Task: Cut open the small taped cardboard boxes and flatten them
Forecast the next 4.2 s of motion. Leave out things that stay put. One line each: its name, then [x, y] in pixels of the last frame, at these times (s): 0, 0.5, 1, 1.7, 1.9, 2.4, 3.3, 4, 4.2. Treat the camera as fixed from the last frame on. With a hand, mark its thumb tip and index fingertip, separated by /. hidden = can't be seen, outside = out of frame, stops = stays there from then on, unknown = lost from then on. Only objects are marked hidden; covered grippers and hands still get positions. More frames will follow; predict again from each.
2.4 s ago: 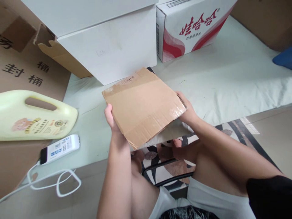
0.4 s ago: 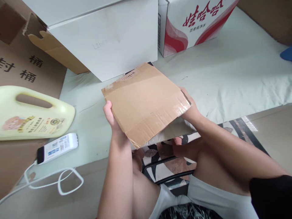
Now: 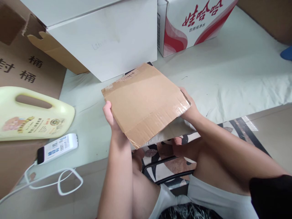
right hand: [168, 103]/[169, 91] [168, 102]/[169, 91] [167, 103]/[169, 91] [168, 103]/[170, 90] [168, 102]/[170, 91] [169, 102]/[170, 91] [168, 101]/[171, 91] [171, 100]/[174, 89] [172, 98]/[174, 89]

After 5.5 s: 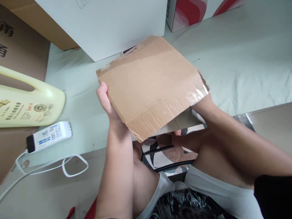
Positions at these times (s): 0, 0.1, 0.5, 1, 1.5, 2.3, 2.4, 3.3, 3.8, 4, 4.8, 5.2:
right hand: [180, 82]/[181, 74] [180, 82]/[181, 74] [179, 83]/[181, 73] [178, 84]/[181, 73] [182, 82]/[182, 74] [181, 82]/[183, 73] [181, 83]/[182, 73] [177, 85]/[181, 74] [176, 87]/[181, 73] [175, 90]/[181, 73] [179, 84]/[181, 73] [176, 87]/[181, 74]

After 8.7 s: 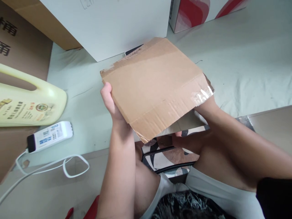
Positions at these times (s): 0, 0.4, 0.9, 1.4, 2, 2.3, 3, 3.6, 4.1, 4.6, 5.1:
right hand: [179, 88]/[184, 75] [178, 88]/[185, 76] [180, 86]/[185, 75] [180, 87]/[184, 75] [180, 87]/[185, 75] [178, 89]/[185, 75] [183, 85]/[184, 76] stops

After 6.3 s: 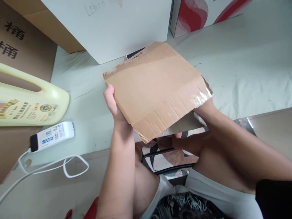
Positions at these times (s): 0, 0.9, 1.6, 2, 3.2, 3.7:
small brown taped cardboard box: [156, 89] [155, 90] [138, 77] hidden [146, 73] [147, 73]
small white utility knife: hidden hidden [178, 99] [187, 87] stops
left hand: [109, 84]/[128, 79] [107, 85]/[127, 80] [99, 88]/[109, 76] unknown
right hand: [183, 88]/[184, 79] [185, 90]/[186, 81] [181, 93]/[181, 91] [171, 103]/[168, 85] [174, 98]/[174, 78] [174, 96]/[174, 80]

